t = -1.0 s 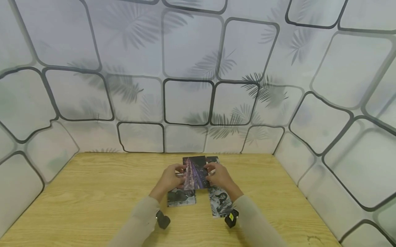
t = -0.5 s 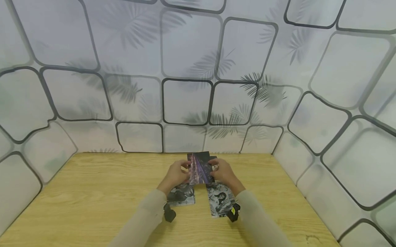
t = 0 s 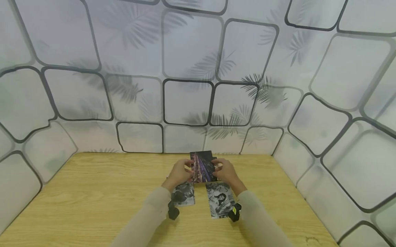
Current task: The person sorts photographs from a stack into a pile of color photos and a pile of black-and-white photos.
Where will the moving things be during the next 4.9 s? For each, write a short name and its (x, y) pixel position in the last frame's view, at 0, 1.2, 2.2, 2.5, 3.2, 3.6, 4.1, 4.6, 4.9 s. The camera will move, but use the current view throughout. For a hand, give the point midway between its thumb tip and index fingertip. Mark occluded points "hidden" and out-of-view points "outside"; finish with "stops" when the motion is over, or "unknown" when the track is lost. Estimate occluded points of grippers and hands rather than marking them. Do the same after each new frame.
left hand: (194, 169) (200, 167) (201, 168) (201, 169) (191, 169) (178, 174) (170, 180) stops
right hand: (213, 168) (219, 167) (220, 168) (220, 169) (204, 169) (197, 174) (192, 180) stops

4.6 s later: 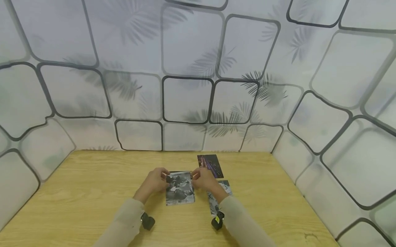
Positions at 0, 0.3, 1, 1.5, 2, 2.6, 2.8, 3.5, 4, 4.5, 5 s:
black-and-white group scene photo: (180, 188) (181, 189) (179, 188) (178, 188) (181, 184) (189, 184) (193, 184) (204, 184) (211, 188) (216, 192) (221, 196)
left hand: (169, 180) (169, 179) (169, 178) (169, 177) (171, 175) (178, 175) (181, 176) (192, 180) (198, 184) (203, 186) (206, 190)
right hand: (191, 178) (191, 179) (191, 181) (190, 182) (192, 180) (198, 178) (201, 179) (212, 179) (218, 182) (223, 185) (227, 188)

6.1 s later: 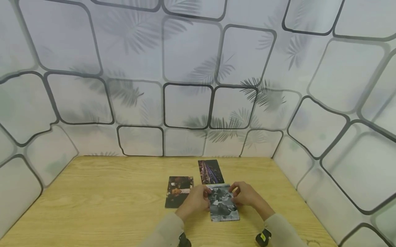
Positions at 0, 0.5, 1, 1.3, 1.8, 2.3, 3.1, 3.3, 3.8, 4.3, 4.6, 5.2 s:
left hand: (209, 199) (209, 199) (209, 199) (209, 199) (209, 199) (208, 197) (178, 187) (171, 186) stops
right hand: (231, 197) (230, 197) (230, 196) (231, 197) (231, 197) (227, 191) (196, 187) (193, 186) (190, 188) stops

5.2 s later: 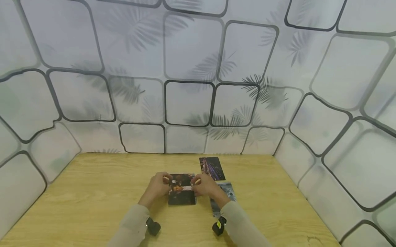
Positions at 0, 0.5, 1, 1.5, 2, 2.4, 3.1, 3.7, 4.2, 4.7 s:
dark color photo of person in white: (182, 189) (182, 189) (180, 189) (182, 186) (186, 183) (188, 182) (197, 175) (204, 168) (208, 166) (211, 166)
left hand: (170, 184) (171, 182) (169, 180) (170, 178) (174, 178) (177, 178) (186, 178) (195, 173) (198, 170) (200, 169)
right hand: (191, 186) (191, 186) (190, 186) (191, 184) (195, 179) (196, 178) (205, 171) (213, 166) (217, 166) (220, 166)

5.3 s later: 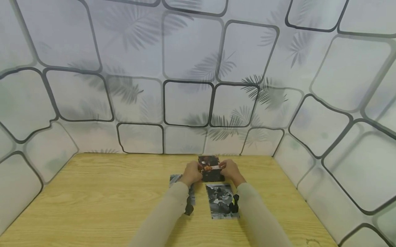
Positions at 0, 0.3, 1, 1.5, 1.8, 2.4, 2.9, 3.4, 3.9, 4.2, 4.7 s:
gray black-and-white figure photo: (191, 193) (191, 193) (191, 193) (191, 193) (191, 193) (179, 190) (181, 190) (183, 189) (183, 188) (191, 187) (206, 193)
left hand: (200, 172) (200, 172) (191, 171) (181, 176) (176, 177) (173, 182) (174, 182) (173, 182) (177, 181) (183, 182) (197, 187)
right hand: (221, 169) (221, 170) (207, 166) (196, 172) (194, 176) (193, 179) (191, 179) (193, 179) (193, 178) (200, 178) (214, 184)

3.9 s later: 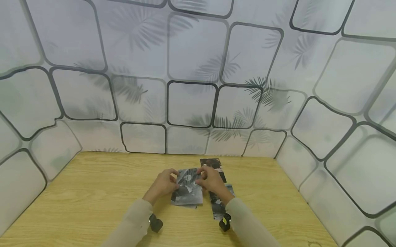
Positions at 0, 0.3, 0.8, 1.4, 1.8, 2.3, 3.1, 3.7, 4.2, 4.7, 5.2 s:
gray black-and-white figure photo: (189, 187) (196, 186) (211, 192) (220, 198) (224, 200) (225, 202) (221, 205) stops
black-and-white two-face portrait photo: hidden (181, 194) (181, 194) (181, 194) (181, 194) (181, 194) (187, 192) stops
left hand: (179, 181) (186, 182) (200, 187) (210, 192) (214, 195) (214, 196) (185, 182) (176, 182) stops
right hand: (196, 178) (202, 178) (216, 184) (227, 190) (231, 193) (231, 194) (219, 186) (200, 183) stops

